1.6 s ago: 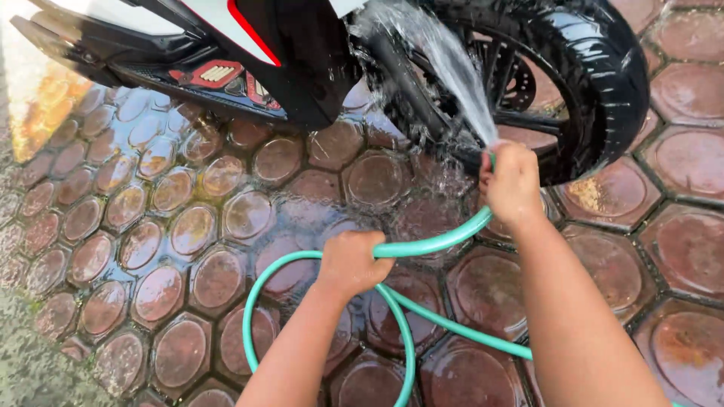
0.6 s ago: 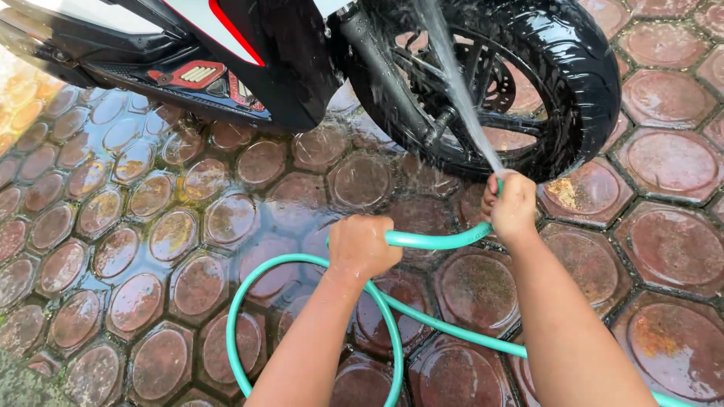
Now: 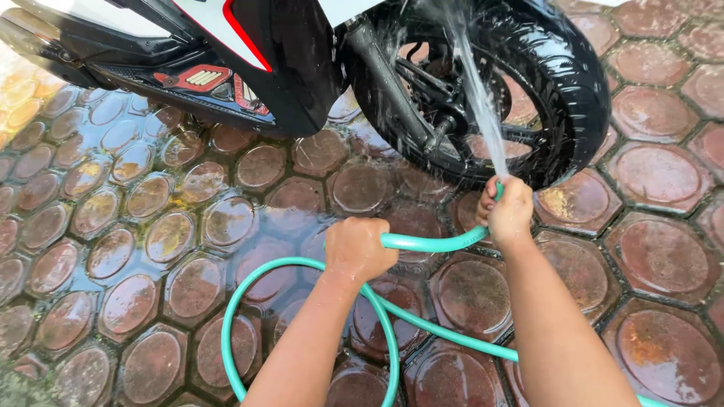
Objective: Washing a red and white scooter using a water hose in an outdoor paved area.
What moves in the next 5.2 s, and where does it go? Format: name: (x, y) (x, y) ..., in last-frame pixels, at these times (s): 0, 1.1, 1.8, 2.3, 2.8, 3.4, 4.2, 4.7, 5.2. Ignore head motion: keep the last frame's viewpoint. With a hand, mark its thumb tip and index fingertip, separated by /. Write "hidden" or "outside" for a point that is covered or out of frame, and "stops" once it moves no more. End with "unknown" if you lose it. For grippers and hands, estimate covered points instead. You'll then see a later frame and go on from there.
turquoise garden hose: (433, 244) (491, 296) outside hidden hidden hidden hidden hidden hidden
left hand: (388, 241)/(380, 243) (430, 293)/(416, 287) outside outside unknown
right hand: (507, 177)/(495, 193) (589, 218)/(571, 240) (717, 224)/(695, 276) outside unknown

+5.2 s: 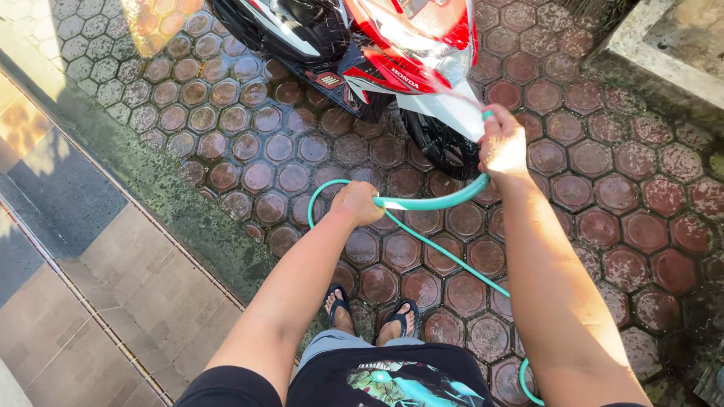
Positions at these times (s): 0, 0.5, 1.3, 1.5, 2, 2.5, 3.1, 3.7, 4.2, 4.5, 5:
turquoise garden hose: (432, 205) (442, 186) (441, 195) (444, 195) (438, 230) (416, 227) (419, 220) (456, 99) (463, 37) outside (560, 3)
left hand: (380, 205)/(375, 204) (391, 195)/(384, 191) (397, 204)/(388, 197) (419, 215)/(405, 211) (394, 229)/(389, 221) (366, 225)/(367, 222) (378, 228)/(371, 224) (410, 144)/(401, 152) (380, 62)/(365, 73) outside/(392, 13) (477, 26)/(465, 38)
right hand: (487, 119)/(480, 114) (520, 80)/(509, 77) (498, 98)/(489, 91) (492, 102)/(483, 93) (485, 172)/(479, 168) (469, 184)/(465, 179) (474, 154)/(467, 147) outside outside outside outside

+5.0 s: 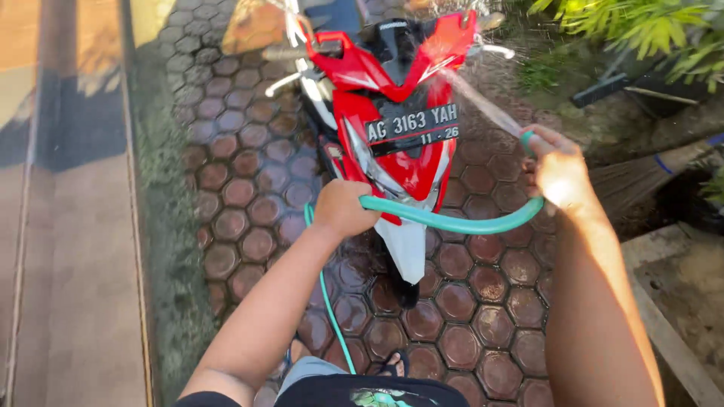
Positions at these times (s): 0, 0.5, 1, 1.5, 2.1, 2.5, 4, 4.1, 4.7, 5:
turquoise garden hose: (455, 224) (418, 234) (389, 255) (332, 279) (284, 351) (242, 397) (122, 241) (128, 228) (165, 140) (163, 109)
left hand: (378, 202)/(366, 205) (335, 227)/(322, 229) (319, 250)/(304, 254) (278, 253)/(268, 255) (235, 309)/(227, 303) (190, 355)/(189, 349) (71, 213)/(62, 213) (72, 198)/(62, 198) (112, 117)/(102, 115) (114, 87)/(108, 88)
right hand: (533, 137)/(523, 131) (487, 147)/(479, 142) (465, 174)/(456, 162) (417, 252)/(412, 242) (383, 370)/(389, 361) outside (227, 232)/(234, 226) (234, 222)/(239, 216) (258, 133)/(260, 130) (251, 94)/(255, 92)

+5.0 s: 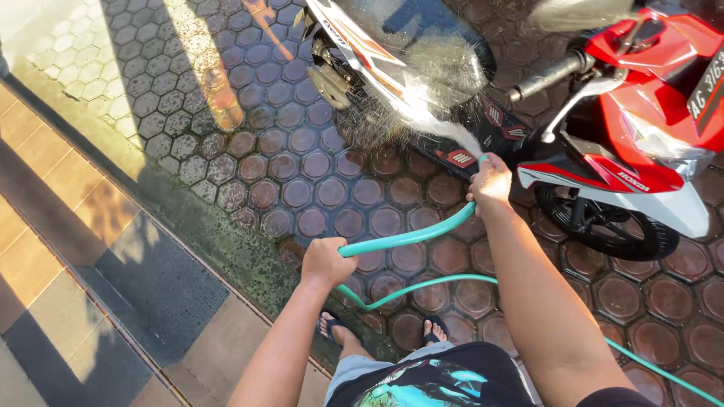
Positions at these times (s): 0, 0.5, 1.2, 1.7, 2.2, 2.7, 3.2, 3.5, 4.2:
turquoise garden hose: (409, 237) (304, 186) (208, 146) (194, 100) (200, 89) (179, 68) (161, 49) (202, 77) (193, 59)
left hand: (354, 250)/(343, 255) (242, 188)/(237, 193) (150, 154)/(141, 160) (143, 104)/(130, 111) (165, 87)/(161, 91) (143, 52)/(138, 55) (122, 32)/(123, 33) (165, 63)/(162, 64) (175, 48)/(174, 51)
right hand: (486, 159)/(480, 154) (381, 128)/(379, 123) (288, 96)/(286, 92) (269, 60)/(269, 58) (258, 55)/(262, 53) (244, 55)/(250, 54) (232, 41)/(240, 40) (268, 76)/(276, 72) (235, 55)/(239, 54)

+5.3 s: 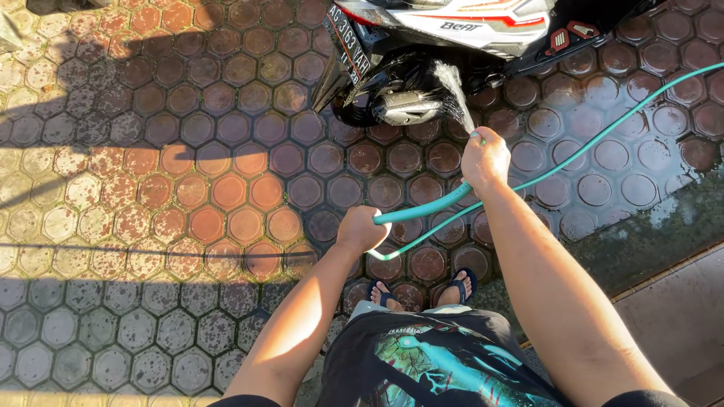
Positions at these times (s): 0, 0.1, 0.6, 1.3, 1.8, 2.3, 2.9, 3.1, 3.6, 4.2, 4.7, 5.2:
turquoise garden hose: (424, 209) (424, 210) (426, 188) (418, 155) (417, 149) (435, 144) (557, 130) (608, 139) (661, 162) (663, 129) (685, 64) outside
left hand: (387, 221)/(380, 227) (386, 221)/(380, 227) (399, 217)/(397, 219) (381, 161)/(373, 171) (374, 153)/(367, 163) (392, 148)/(382, 156) (525, 153)/(501, 155) (609, 163)/(586, 143) (644, 171)/(625, 170) (645, 133)/(628, 131) (670, 69)/(652, 63) outside/(709, 72)
right hand: (475, 134)/(471, 132) (475, 135)/(472, 132) (448, 75)/(444, 80) (459, 47)/(452, 45) (478, 51)/(471, 46) (513, 44)/(501, 38) (652, 41)/(630, 43) (677, 15)/(637, 60) (720, 71)/(702, 109) (710, 55)/(697, 84) outside/(722, 21) outside

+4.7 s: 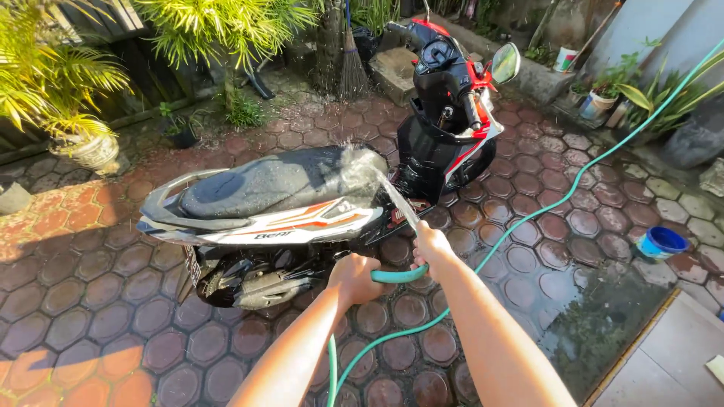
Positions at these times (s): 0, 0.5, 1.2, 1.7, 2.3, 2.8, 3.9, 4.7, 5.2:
turquoise garden hose: (400, 277) (442, 269) (470, 288) (553, 262) (620, 194) (622, 143) (618, 91) (580, 59) (580, 39)
left hand: (386, 284)/(376, 279) (433, 279)/(424, 279) (466, 330)/(458, 333) (506, 270)/(499, 269) (579, 199)/(575, 199) (590, 147)/(585, 149) (620, 97)/(619, 105) (599, 64)/(600, 71) (613, 40)/(612, 48)
right hand: (419, 225)/(417, 243) (440, 218)/(444, 234) (479, 220)/(482, 233) (574, 198)/(579, 215) (625, 136)/(630, 155) (621, 97)/(627, 113) (586, 62)/(594, 70) (533, 34)/(540, 41) (530, 23)/(540, 27)

